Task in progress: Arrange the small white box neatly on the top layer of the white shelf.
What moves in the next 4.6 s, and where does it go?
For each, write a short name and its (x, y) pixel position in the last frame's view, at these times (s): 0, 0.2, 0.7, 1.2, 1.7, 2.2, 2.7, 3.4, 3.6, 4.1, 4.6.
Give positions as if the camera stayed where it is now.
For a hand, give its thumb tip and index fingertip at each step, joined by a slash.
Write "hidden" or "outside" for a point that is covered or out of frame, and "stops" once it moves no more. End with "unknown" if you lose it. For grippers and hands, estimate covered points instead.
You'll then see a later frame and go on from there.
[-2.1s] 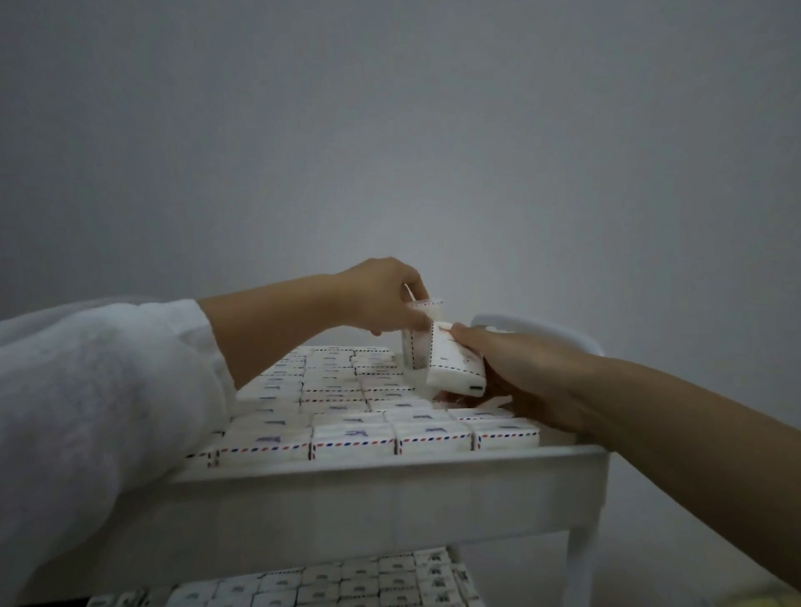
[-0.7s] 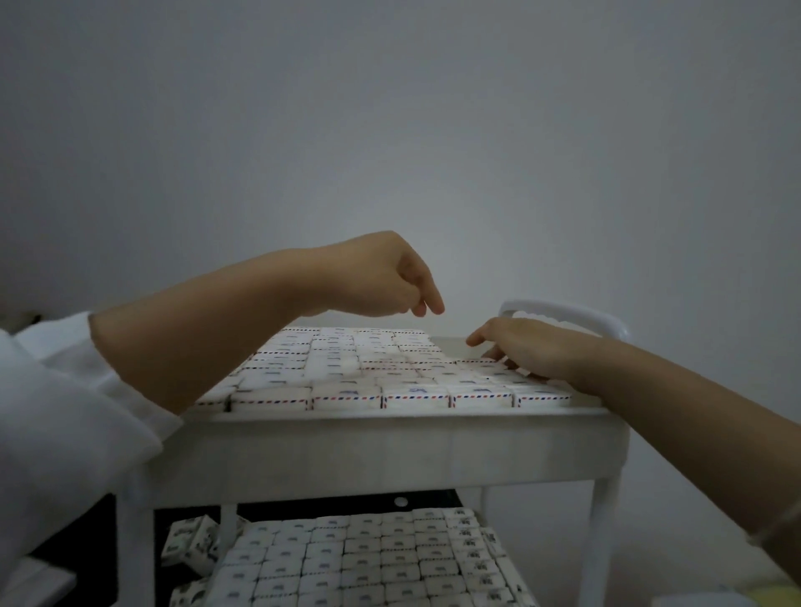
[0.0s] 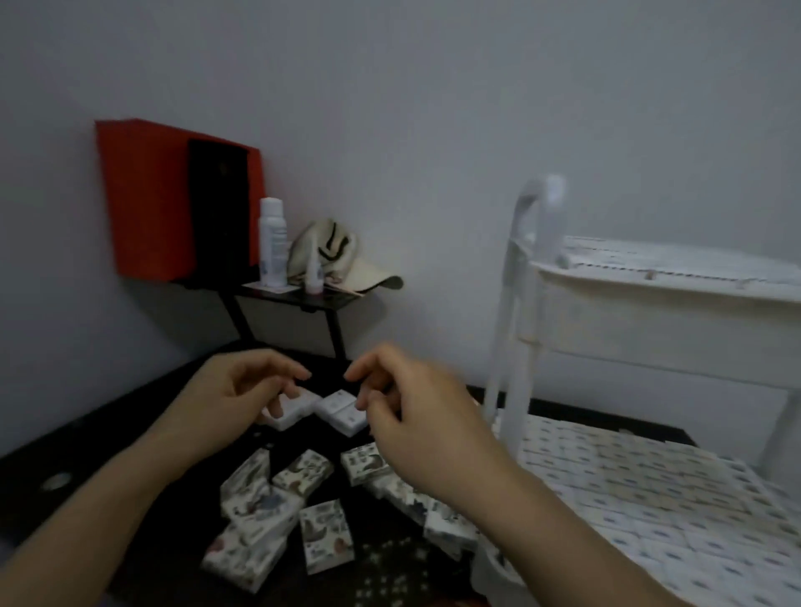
white tissue pack with striped border: hidden (231, 408) (237, 412) (240, 396) (334, 327) outside outside (793, 261) (794, 272) hidden hidden
white tissue pack with striped border: (349, 419) (349, 419) (344, 420) (327, 401) (409, 333) outside outside outside outside hidden hidden
left hand: (281, 376)/(306, 382) (203, 430)/(228, 423) (236, 408)/(214, 405) (233, 404)/(242, 372) (320, 331)/(344, 299) outside outside outside (800, 267)/outside (792, 155)/outside (281, 387)/(292, 391)
right hand: (363, 379)/(341, 373) (349, 404)/(356, 389) (343, 416)/(365, 401) (326, 407)/(329, 379) (387, 337)/(379, 260) outside outside outside outside outside (357, 388)/(342, 384)

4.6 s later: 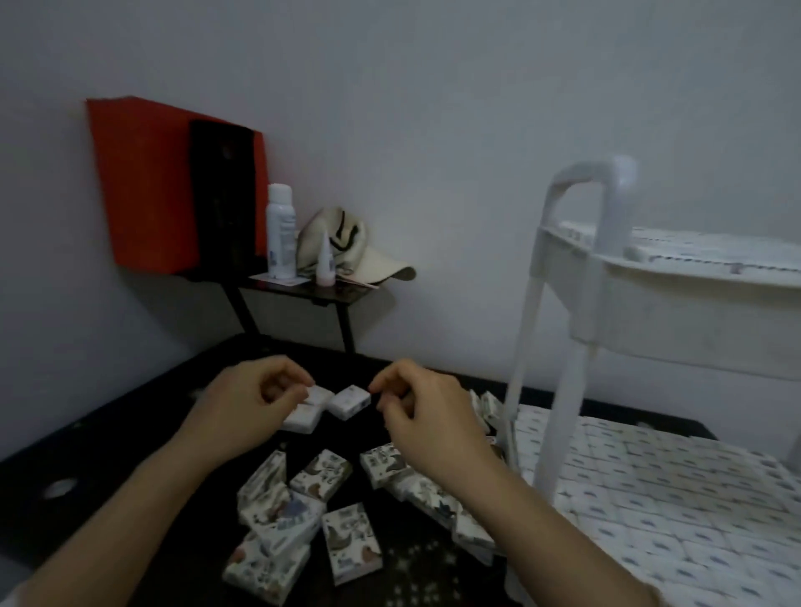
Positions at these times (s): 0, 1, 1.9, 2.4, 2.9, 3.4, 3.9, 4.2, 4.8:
white tissue pack with striped border: (300, 419) (297, 411) (714, 181) outside outside outside hidden hidden hidden
white tissue pack with striped border: (349, 402) (344, 398) outside outside outside outside hidden hidden hidden
left hand: (302, 387)/(315, 391) (297, 410)/(291, 383) (722, 141)/(729, 82) outside outside outside outside (731, 164)/(760, 195) (275, 416)/(288, 401)
right hand: (387, 389)/(371, 384) (342, 396)/(350, 378) outside outside outside outside outside (763, 259)/(784, 262) (390, 430)/(371, 415)

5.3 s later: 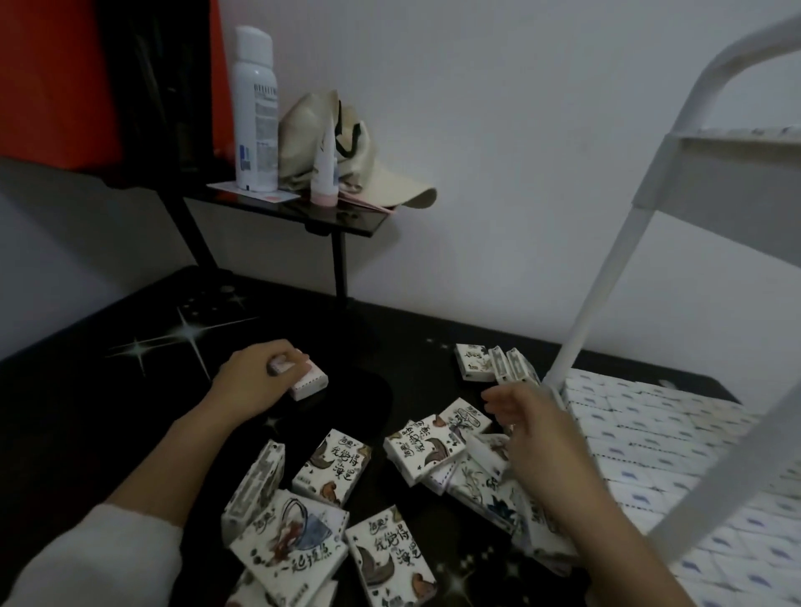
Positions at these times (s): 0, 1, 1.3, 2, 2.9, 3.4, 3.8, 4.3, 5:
white tissue pack with striped border: (304, 379) (262, 389) (209, 400) (568, 247) outside outside outside outside hidden
white tissue pack with striped border: (330, 518) (309, 506) (316, 470) (677, 594) outside outside outside hidden hidden
left hand: (308, 364)/(308, 367) (274, 389)/(246, 344) (217, 394)/(185, 365) (585, 256)/(646, 95) outside outside outside outside outside
right hand: (520, 429)/(482, 392) (318, 500)/(327, 460) (342, 457)/(343, 424) (659, 584)/(570, 379) outside outside outside outside outside

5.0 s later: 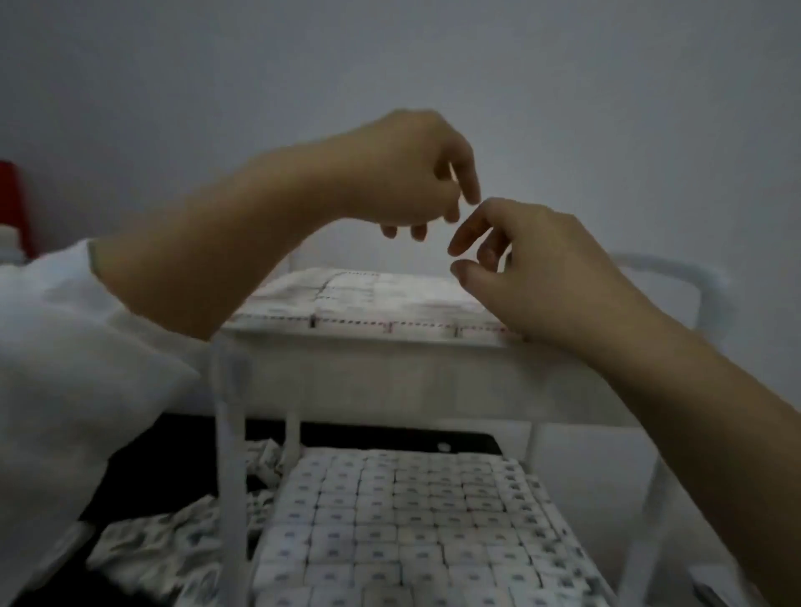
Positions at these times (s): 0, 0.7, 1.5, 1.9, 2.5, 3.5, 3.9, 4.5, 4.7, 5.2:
tissue pack with brown illustration: outside outside outside outside outside (576, 249) (630, 263) (644, 304) (658, 327) hidden
tissue pack with dark illustration: outside outside outside outside outside (718, 289) (693, 333) (691, 352) stops
left hand: (449, 188)/(478, 199) outside outside/(69, 592) outside outside (593, 222)/(587, 203) (650, 235)/(636, 232) (668, 295)/(650, 271) (675, 332)/(662, 319) (478, 344)/(519, 341)
right hand: (447, 258)/(443, 244) outside/(163, 574) outside outside/(111, 604) outside (717, 275)/(721, 246) (669, 320)/(654, 305) (719, 303)/(677, 312) (728, 308)/(680, 307) (483, 471)/(447, 476)

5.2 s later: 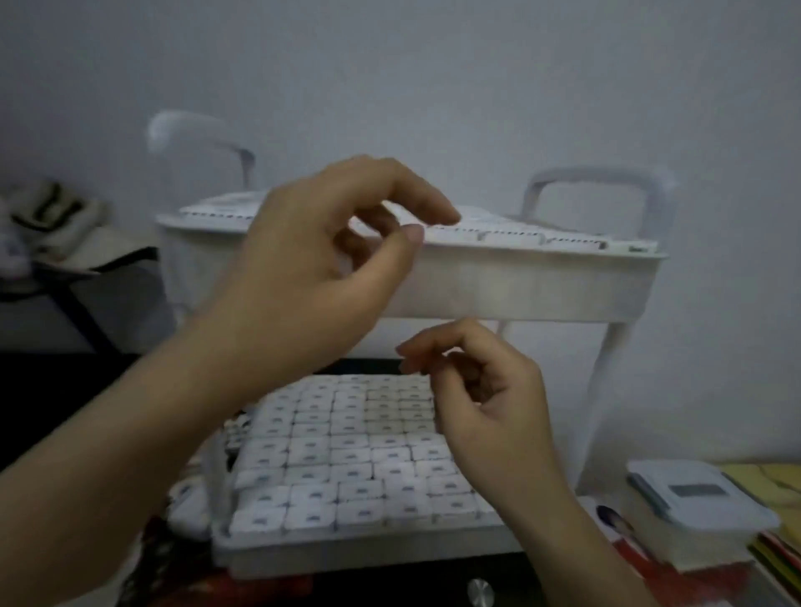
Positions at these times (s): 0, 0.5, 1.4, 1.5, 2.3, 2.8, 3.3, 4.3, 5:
tissue pack with brown illustration: outside outside outside outside (158, 542) (470, 286) (516, 130) (562, 208) (563, 238)
tissue pack with green and navy illustration: (173, 489) (173, 489) (116, 551) (116, 558) (335, 507) (582, 348) (615, 162) (576, 245) (588, 247)
left hand: (425, 224)/(463, 219) outside outside outside (148, 568)/(154, 473) (466, 303)/(458, 228) (529, 125)/(538, 101) (583, 190)/(574, 175) (564, 228)/(555, 237)
right hand: (436, 356)/(401, 358) (99, 595)/(95, 509) (41, 559)/(88, 490) (32, 572)/(80, 511) (280, 563)/(279, 463) (586, 387)/(567, 329) (618, 158)/(627, 130) (564, 228)/(545, 215) (624, 176)/(583, 176)

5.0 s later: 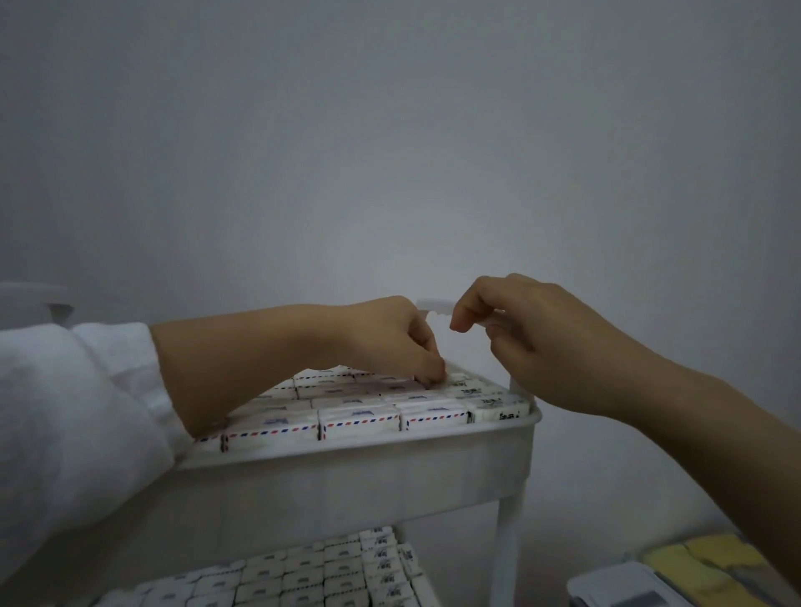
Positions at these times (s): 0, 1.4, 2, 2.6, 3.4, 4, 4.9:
tissue pack with blue and red illustration: hidden outside outside hidden (197, 309) (380, 266) (421, 362)
tissue pack with grey figure illustration: hidden outside outside outside (411, 321) (444, 326) (437, 376)
left hand: (447, 371)/(440, 380) outside outside unknown
right hand: (493, 322)/(451, 328) outside outside outside (413, 323)/(398, 261) (438, 314)/(437, 287) (451, 330)/(421, 353)

